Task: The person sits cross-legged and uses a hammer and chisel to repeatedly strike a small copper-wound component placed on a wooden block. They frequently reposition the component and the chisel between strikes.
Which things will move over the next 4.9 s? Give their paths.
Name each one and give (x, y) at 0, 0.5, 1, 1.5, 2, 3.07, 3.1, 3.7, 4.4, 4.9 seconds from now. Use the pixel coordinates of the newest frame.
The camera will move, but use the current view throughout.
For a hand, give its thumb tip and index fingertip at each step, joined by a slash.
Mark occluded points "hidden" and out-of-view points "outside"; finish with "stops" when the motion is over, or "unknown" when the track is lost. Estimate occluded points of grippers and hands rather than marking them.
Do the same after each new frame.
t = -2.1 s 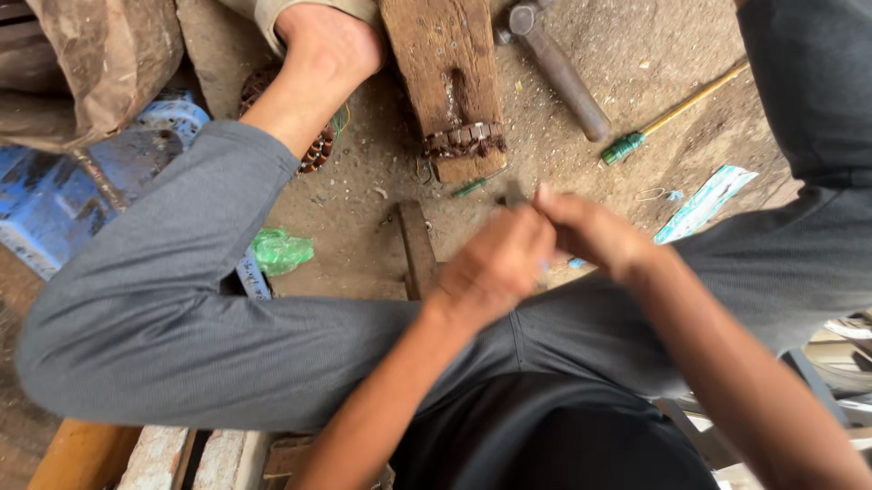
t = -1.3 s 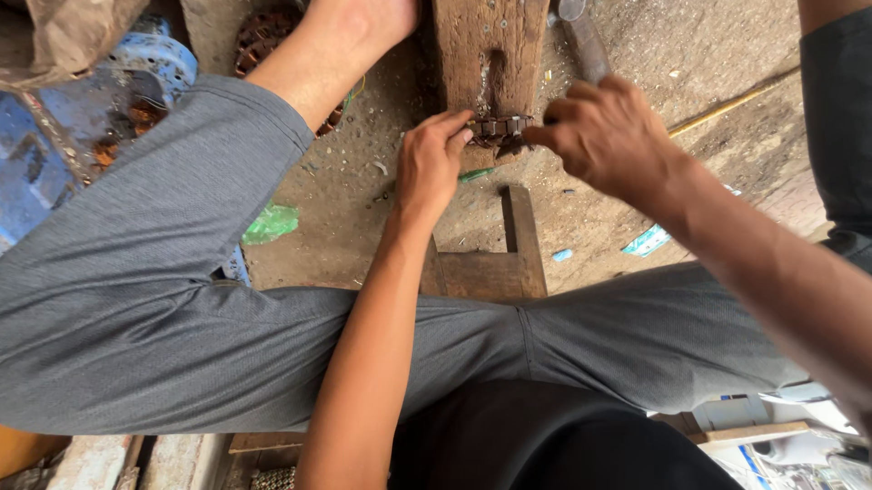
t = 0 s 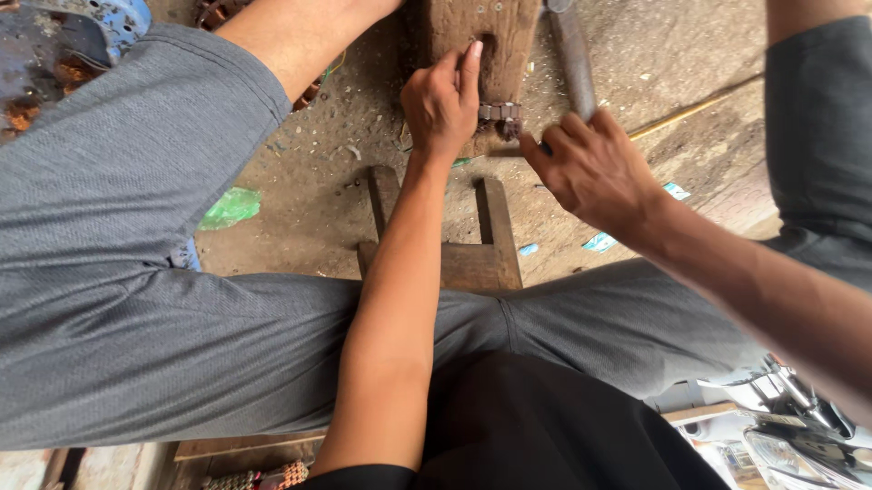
blue-handled chisel: (510, 152) (501, 110) (467, 102) (450, 125) (455, 124) (477, 125) (479, 128) (459, 109) (492, 113) (473, 109)
copper-wound stator: (493, 117) (467, 89) (461, 88) (469, 89) (468, 83) (471, 89) (471, 90) (469, 89) (469, 86) (479, 92)
left hand: (475, 49)/(471, 66) (457, 27)/(454, 25) (454, 58)/(456, 44) (459, 62)/(457, 49) (444, 38)/(448, 25) (420, 62)/(447, 27) (420, 62)/(445, 27) (424, 70)/(446, 27) (424, 68)/(452, 25) (428, 60)/(443, 39)
right hand: (557, 161)/(527, 134) (519, 128)/(513, 111) (487, 122)/(470, 118) (451, 141)/(441, 129) (466, 145)/(454, 141) (481, 132)/(492, 96) (478, 132)/(494, 91) (456, 136)/(467, 125) (517, 143)/(511, 142) (481, 148)/(479, 124)

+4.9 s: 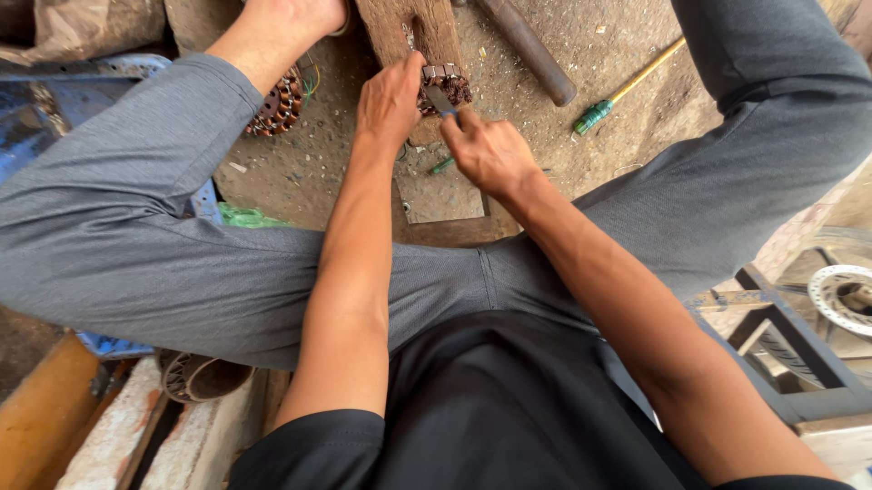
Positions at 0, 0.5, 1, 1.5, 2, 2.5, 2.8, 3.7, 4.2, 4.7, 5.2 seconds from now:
ball-peen hammer with wooden handle: (523, 45) (523, 45) (523, 45) (523, 45) (513, 38) outside (533, 77) (526, 91) (521, 111) (559, 94) (715, 78)
blue-handled chisel: (444, 106) hidden hidden hidden (441, 143) (457, 105) (462, 98) (459, 102) (453, 113) (452, 112) (463, 85)
copper-wound stator: (443, 88) (423, 94) (426, 91) (425, 103) (444, 90) stops
left hand: (409, 89)/(414, 66) (428, 89)/(431, 58) (433, 103)/(443, 45) (447, 84)/(436, 94) (442, 137)/(458, 112) (446, 115)/(456, 97) (452, 109)/(444, 107) (452, 116)/(456, 95) (451, 121)/(461, 108) (453, 116)/(459, 109) (469, 101)/(461, 97)
right hand: (463, 139)/(454, 117) (454, 57)/(443, 52) (456, 73)/(445, 56) (445, 78)/(422, 54) (507, 77)/(566, 14) (562, 84)/(572, 84) (570, 157)/(592, 146) (579, 161)/(606, 148) (580, 155)/(605, 158) (560, 168)/(586, 152) (691, 156)/(693, 176)

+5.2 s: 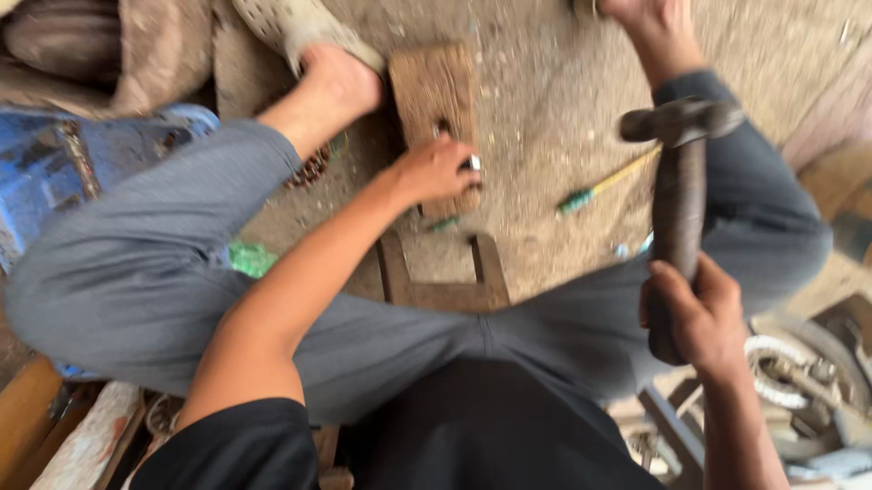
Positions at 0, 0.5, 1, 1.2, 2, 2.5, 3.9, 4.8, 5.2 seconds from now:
ball-peen hammer with wooden handle: (679, 211) (682, 270) (676, 259) (681, 256) (661, 252) (506, 215) (537, 152) stops
blue-handled chisel: (470, 163) (419, 117) (413, 148) (419, 143) (438, 166) (440, 169) (458, 202) (441, 191) (434, 203)
copper-wound stator: (466, 180) (466, 180) (466, 180) (466, 180) (466, 180) (466, 180) (466, 180) (436, 180) (460, 174)
left hand: (474, 178)/(467, 172) (415, 84)/(409, 96) (428, 150)/(410, 141) (435, 141)/(415, 135) (448, 160)/(446, 142) (447, 171)/(442, 158) (454, 223)/(434, 211) (394, 204)/(395, 151) (426, 185)/(434, 147)
right hand: (656, 266)/(656, 280) (653, 311)/(642, 323) (657, 294)/(639, 299) (660, 292)/(640, 296) (636, 291)/(632, 299) (518, 271)/(540, 252) (475, 227)/(468, 191) (439, 201)/(450, 202) (422, 200)/(425, 172)

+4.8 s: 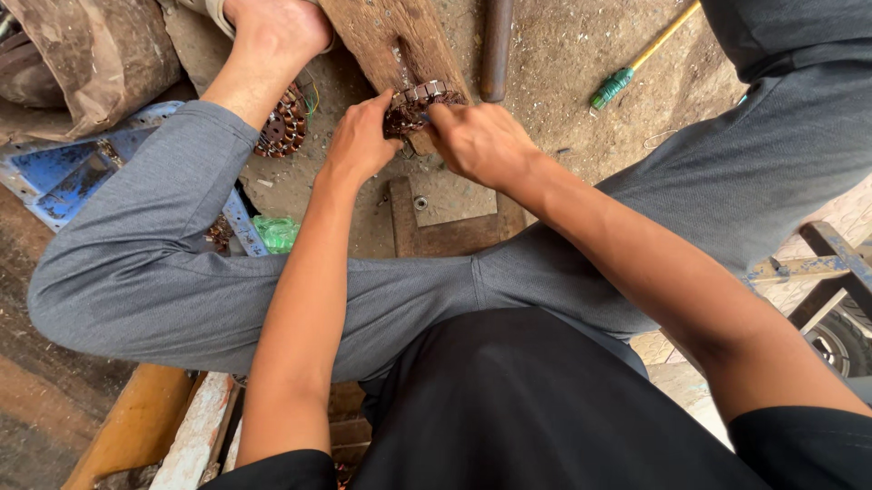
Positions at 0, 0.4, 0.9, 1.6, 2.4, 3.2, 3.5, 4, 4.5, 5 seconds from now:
ball-peen hammer with wooden handle: (496, 44) (496, 44) outside (461, 171) outside (466, 3) stops
blue-handled chisel: (431, 117) (430, 133) (429, 151) (396, 117) (360, 78) (397, 78) (416, 89) (425, 47) (436, 52) (459, 49)
copper-wound stator: (420, 106) (435, 91) (429, 103) (429, 103) (429, 103) (420, 98) (428, 102) (428, 47) (410, 41) (410, 41)
wooden block: (395, 52) (395, 52) (395, 52) (395, 52) (395, 52) (395, 52) (395, 52) outside outside outside
left hand: (398, 146)/(385, 86) (422, 115)/(416, 68) (436, 140)/(437, 105) (458, 129)/(454, 76) (380, 104)/(365, 97) (422, 107)/(396, 84) (424, 120)/(405, 94) (423, 65)/(410, 47) (446, 77)/(446, 59) (449, 57)/(483, 44)
right hand: (430, 130)/(445, 127) (410, 134)/(404, 100) outside (499, 188)/(519, 186) (501, 66)/(481, 24) (443, 101)/(445, 66) (469, 94)/(466, 86) (477, 53)/(459, 19) (450, 51)/(435, 15) (476, 0)/outside

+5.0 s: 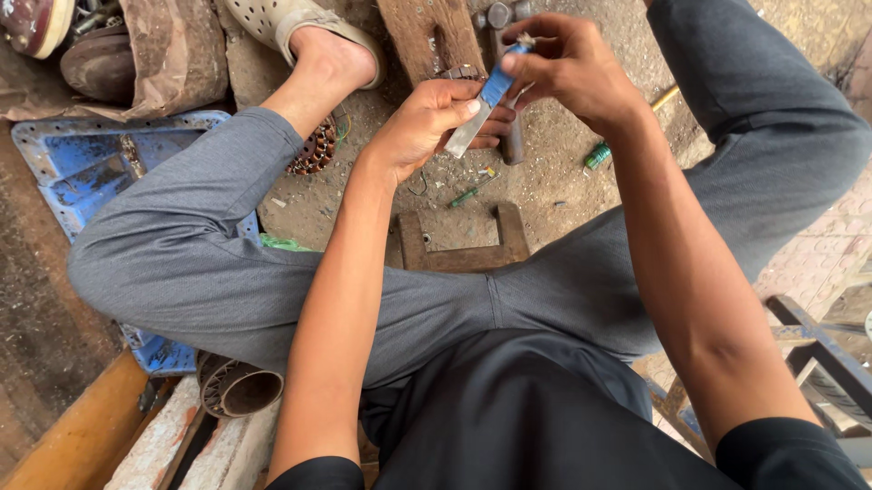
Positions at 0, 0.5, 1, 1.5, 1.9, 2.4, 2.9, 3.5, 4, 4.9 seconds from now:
ball-peen hammer with wooden handle: (510, 102) (510, 102) (510, 102) (510, 102) (510, 102) (510, 102) (519, 78) (548, 87) (569, 97) (538, 124)
blue-handled chisel: (486, 99) (526, 121) (478, 87) (464, 106) (456, 93) (447, 77) (457, 102) (470, 85) (482, 110) (471, 114)
left hand: (478, 103)/(506, 98) (491, 144)/(497, 152) (445, 112)/(445, 74) (449, 103)/(449, 71) (472, 99)/(457, 56) (457, 97)/(446, 108) (467, 108)/(473, 100) (474, 96)/(460, 106) (479, 120)/(472, 113) (471, 120)/(460, 122)
right hand: (505, 63)/(503, 40) (527, 125)/(534, 118) (477, 89)/(481, 81) (491, 122)/(476, 113) (486, 61)/(478, 62) (464, 90)/(452, 47) (506, 110)/(537, 114) (592, 131)/(595, 165) (588, 144)/(585, 182) (586, 158)/(604, 199)

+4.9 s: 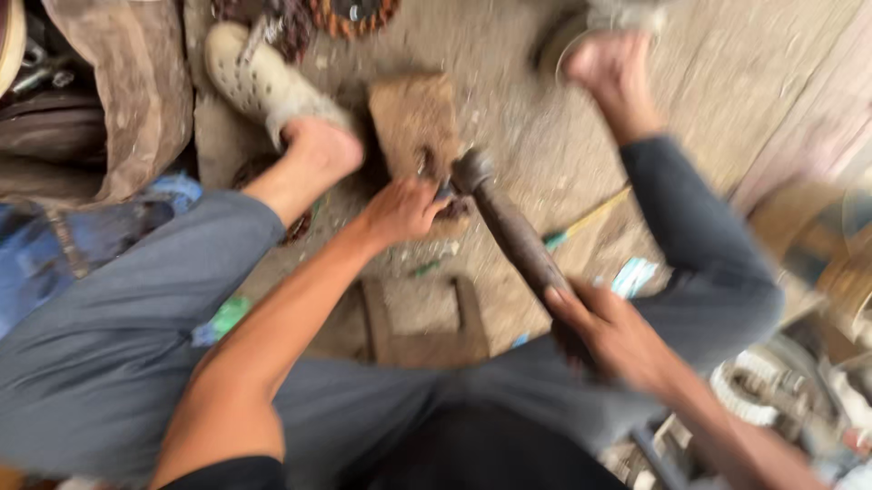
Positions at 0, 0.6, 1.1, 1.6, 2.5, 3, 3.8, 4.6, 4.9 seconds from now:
ball-peen hammer with wooden handle: (518, 245) (563, 230) (538, 241) (517, 243) (565, 295) (568, 281) (538, 269) (487, 247) (596, 219)
blue-handled chisel: (444, 192) (447, 197) (447, 200) (440, 198) (413, 168) (394, 153) (435, 196) stops
left hand: (444, 199)/(432, 196) (446, 211)/(436, 203) (449, 217)/(431, 214) (438, 215)/(428, 210) (428, 179)/(400, 172) (410, 168)/(405, 163) (435, 198)/(431, 177) (441, 201)/(432, 206) (444, 197)/(438, 193)
right hand: (559, 293)/(565, 322) (567, 299)/(557, 333) (559, 300)/(555, 331) (537, 293)/(535, 317) (580, 331)/(553, 349) (579, 314)/(552, 331) (553, 315)/(543, 330) (530, 297)/(525, 324) (625, 289)/(581, 305)

